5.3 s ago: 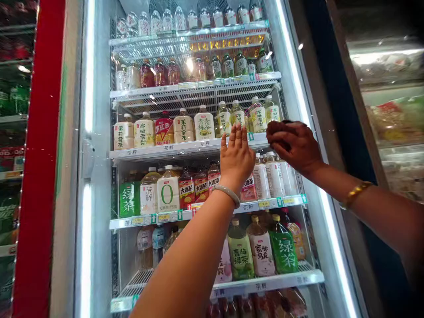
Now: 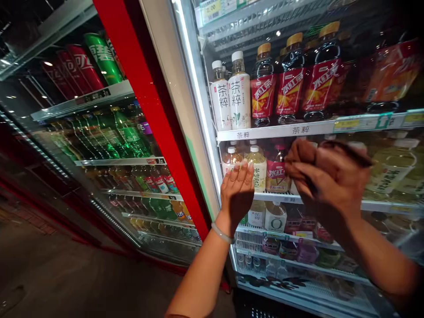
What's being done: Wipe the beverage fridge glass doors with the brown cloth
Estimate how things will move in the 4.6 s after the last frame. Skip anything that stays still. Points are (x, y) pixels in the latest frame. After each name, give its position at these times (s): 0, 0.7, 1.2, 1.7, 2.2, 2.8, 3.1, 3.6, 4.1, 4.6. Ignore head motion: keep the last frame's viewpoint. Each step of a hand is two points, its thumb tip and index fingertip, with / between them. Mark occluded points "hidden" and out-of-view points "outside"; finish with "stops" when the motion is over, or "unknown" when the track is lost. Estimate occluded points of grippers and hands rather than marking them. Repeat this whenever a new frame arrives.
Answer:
brown cloth: (269, 175) (253, 166) (239, 145) (242, 142) (235, 130) (236, 93) (278, 61) (315, 4) (348, 4) outside
left hand: (248, 182)/(250, 164) (233, 185)/(228, 165) (234, 191)/(224, 172) (237, 174)/(223, 146) (225, 162)/(216, 137) (227, 150)/(216, 122) (235, 113)/(229, 74) (256, 101)/(271, 40) (264, 95)/(282, 32) (339, 54)/outside

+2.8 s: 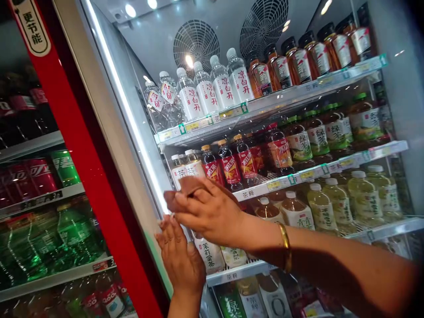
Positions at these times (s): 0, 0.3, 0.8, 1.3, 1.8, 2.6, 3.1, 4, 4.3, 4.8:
brown cloth: (187, 190) (209, 170) (217, 147) (232, 147) (258, 130) (298, 131) (306, 128) (339, 138) (318, 117) (339, 101)
left hand: (189, 240)/(173, 219) (190, 204)/(179, 181) (204, 192)/(198, 168) (209, 186)/(204, 161) (241, 163)/(236, 134) (251, 162)/(252, 132) (252, 160)/(252, 131) (278, 149)/(278, 120) (280, 148)/(280, 120) (293, 140)/(289, 112)
right hand: (190, 217)/(182, 211) (206, 198)/(196, 192) (214, 178)/(205, 171) (233, 175)/(223, 169) (259, 156)/(252, 143) (289, 149)/(290, 131) (290, 154)/(283, 140) (320, 156)/(316, 147) (307, 141)/(300, 131) (319, 127)/(312, 115)

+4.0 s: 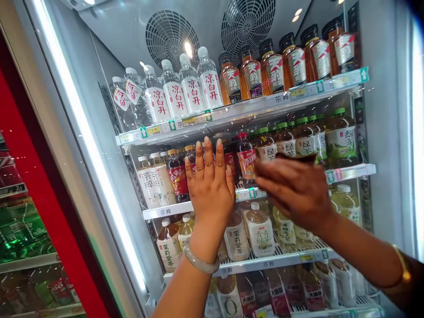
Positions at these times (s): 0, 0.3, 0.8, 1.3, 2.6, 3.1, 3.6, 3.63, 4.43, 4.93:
brown cloth: (278, 168) (259, 143) (282, 128) (331, 114) hidden (346, 114) (343, 102) (343, 101) (340, 148) (350, 140)
left hand: (224, 169)/(220, 142) (225, 169)/(222, 142) (241, 162)/(233, 134) (293, 143)/(290, 112) (295, 144)/(291, 114) (296, 144)/(289, 115) (296, 144)/(290, 115) (296, 144)/(290, 115) (295, 145)/(290, 116) (299, 145)/(308, 115)
right hand: (262, 182)/(254, 174) (248, 167)/(240, 156) (262, 153)/(255, 140) (303, 139)/(301, 124) unknown

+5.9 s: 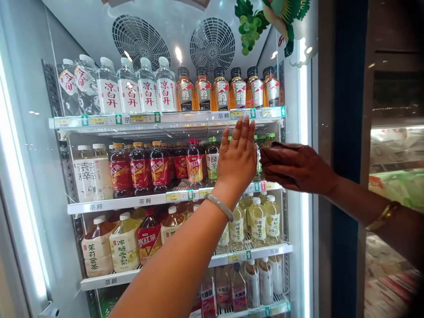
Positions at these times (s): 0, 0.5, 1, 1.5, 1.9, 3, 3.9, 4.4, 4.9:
brown cloth: (277, 157) (283, 151) (286, 137) (289, 123) (279, 104) (265, 84) (230, 83) (212, 82) (212, 80)
left hand: (252, 148)/(254, 122) (252, 150)/(257, 125) (252, 151)/(260, 126) (257, 144)/(260, 120) (262, 107)/(262, 81) (228, 99)/(236, 74) (196, 104)/(203, 75) (186, 102)/(193, 75) (183, 105)/(186, 71)
right hand: (270, 174)/(262, 165) (278, 164)/(272, 155) unknown

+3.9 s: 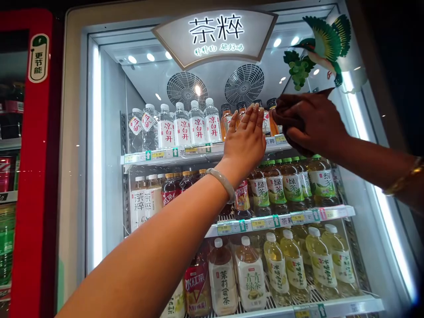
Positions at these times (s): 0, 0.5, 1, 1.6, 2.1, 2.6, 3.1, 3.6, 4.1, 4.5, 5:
brown cloth: (291, 115) (276, 116) (278, 115) (253, 111) (242, 116) (225, 128) (213, 132) (197, 135) (172, 153) (152, 137) (129, 138)
left hand: (260, 136)/(264, 111) (251, 135)/(255, 112) (248, 138)/(251, 110) (245, 140)/(247, 111) (229, 140)/(229, 114) (216, 144)/(214, 117) (200, 146)/(201, 120) (184, 149)/(184, 125) (155, 155)/(157, 131) (140, 159)/(141, 135) (117, 164)/(118, 142)
right hand: (284, 130)/(280, 120) (269, 133)/(266, 122) (272, 128)/(268, 121) (254, 122)/(251, 118) (239, 130)/(238, 124) (225, 139)/(223, 132) (212, 145)/(209, 137) (192, 145)/(189, 135) (172, 159)/(167, 153) (145, 143)/(144, 133) (124, 145)/(120, 135)

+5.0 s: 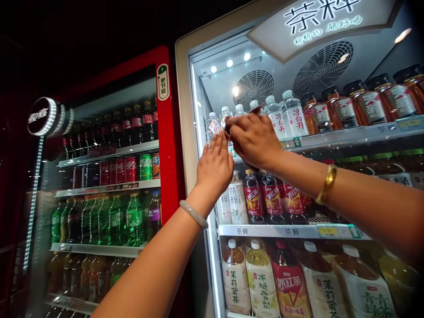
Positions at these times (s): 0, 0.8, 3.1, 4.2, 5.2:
brown cloth: (240, 131) (234, 128) (202, 183) (218, 280) hidden
white-framed glass fridge door: (335, 313) (335, 313) (335, 313) outside outside
left hand: (229, 154)/(225, 135) (210, 160)/(207, 141) (201, 190)/(191, 174) (201, 292)/(199, 268) unknown
right hand: (236, 137)/(231, 129) (230, 142)/(225, 133) (196, 196)/(193, 186) (209, 304)/(201, 283) unknown

